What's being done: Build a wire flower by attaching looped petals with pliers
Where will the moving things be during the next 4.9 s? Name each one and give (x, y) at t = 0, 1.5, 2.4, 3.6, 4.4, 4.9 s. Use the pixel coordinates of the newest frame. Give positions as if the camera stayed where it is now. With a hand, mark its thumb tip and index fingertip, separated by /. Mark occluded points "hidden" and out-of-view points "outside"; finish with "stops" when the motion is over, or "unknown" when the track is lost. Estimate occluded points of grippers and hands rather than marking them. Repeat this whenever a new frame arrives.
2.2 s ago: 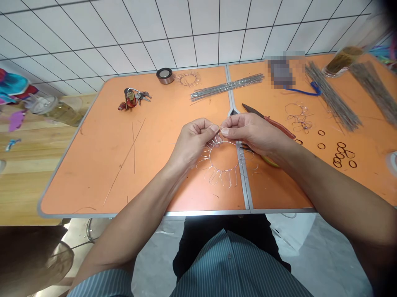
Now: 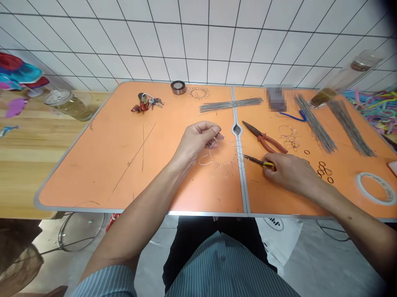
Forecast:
yellow-handled pliers: (264, 163) (240, 141) stops
right hand: (271, 167)/(268, 169) (234, 144)/(244, 149) (233, 141)/(250, 149) (234, 140)/(247, 148) (233, 140)/(250, 148) (233, 140)/(252, 149)

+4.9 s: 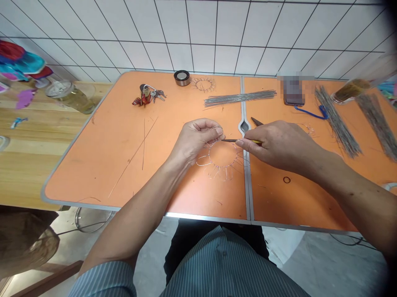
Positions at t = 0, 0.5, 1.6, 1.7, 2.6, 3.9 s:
yellow-handled pliers: (247, 142) (248, 140) (256, 145) (256, 147) (250, 142) (246, 140)
right hand: (240, 140)/(261, 151) (237, 138)/(262, 151) (249, 145)/(262, 150) (246, 149)/(264, 151) (238, 149)/(265, 147) (239, 141)/(263, 149)

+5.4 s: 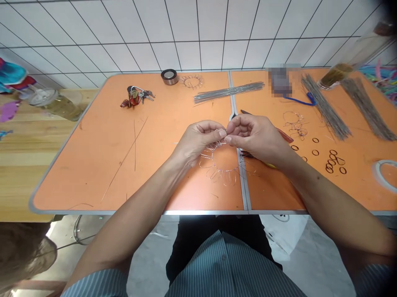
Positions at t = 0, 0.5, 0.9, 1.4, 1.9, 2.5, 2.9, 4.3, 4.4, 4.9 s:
left hand: (234, 131)/(224, 132) (234, 133)/(225, 131) (235, 135)/(227, 129) (236, 142)/(227, 139) (229, 142)/(226, 144) (231, 145)/(227, 144) (230, 145)/(226, 144) (240, 139)/(226, 145) (240, 139)/(226, 147) (230, 127)/(222, 137)
right hand: (223, 143)/(229, 136) (226, 144)/(227, 137) (226, 143)/(230, 137) (229, 140)/(228, 133) (229, 138)/(232, 137) (231, 137)/(236, 137) (232, 139)/(237, 138) (225, 135)/(231, 137) stops

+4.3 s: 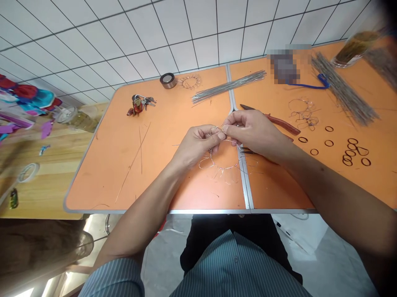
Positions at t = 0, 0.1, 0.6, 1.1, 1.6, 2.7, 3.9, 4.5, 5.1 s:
looped wire flower: (225, 153) (224, 155) (221, 149) (221, 146) (218, 146) (220, 147) (221, 145) (216, 143) (214, 144)
red-handled pliers: (269, 118) (269, 118) (269, 118) (269, 118) (269, 118) (269, 118) (268, 118) (273, 108) (260, 117)
left hand: (234, 136)/(222, 143) (234, 136)/(222, 145) (224, 124)/(218, 136) (223, 117)/(219, 134) (219, 124)/(218, 128) (218, 118)/(212, 127) (212, 121)/(210, 126) (211, 115)/(208, 123) (213, 116)/(209, 126)
right hand: (221, 133)/(227, 134) (222, 134)/(229, 136) (222, 135)/(226, 137) (220, 130)/(225, 136) (219, 133)/(222, 139) (222, 132)/(219, 137) (269, 123)/(270, 117) (275, 116)/(281, 122) (260, 125)/(272, 137)

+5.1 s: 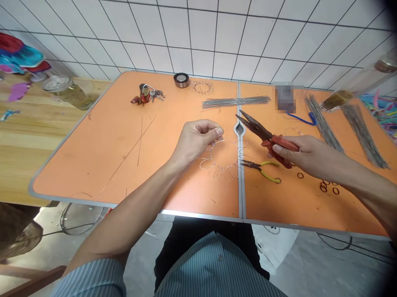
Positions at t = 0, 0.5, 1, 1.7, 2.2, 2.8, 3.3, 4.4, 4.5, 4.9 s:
yellow-handled pliers: (261, 168) (261, 168) (261, 168) (261, 168) (261, 168) (262, 166) (253, 165) (256, 147) (250, 147) (245, 145)
red-handled pliers: (269, 139) (261, 146) (268, 143) (276, 141) (252, 132) stops
left hand: (230, 129)/(222, 136) (230, 132)/(221, 138) (224, 124)/(216, 130) (230, 129)/(220, 136) (227, 130)/(220, 136) (230, 130)/(221, 135) (229, 129)/(219, 135) (232, 131)/(223, 138) stops
right hand: (267, 145)/(271, 157) (265, 145)/(265, 149) unknown

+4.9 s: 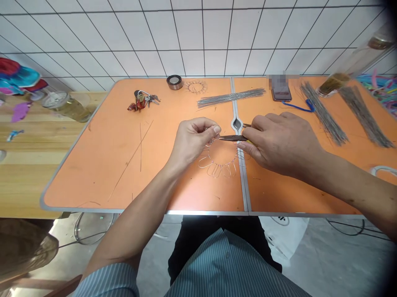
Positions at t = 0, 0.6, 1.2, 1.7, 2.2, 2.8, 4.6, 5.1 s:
right hand: (240, 142)/(249, 139) (239, 142)/(249, 142) (239, 142)/(248, 142) (239, 141)/(249, 143) (242, 139)/(251, 146) (241, 140)/(254, 149) unknown

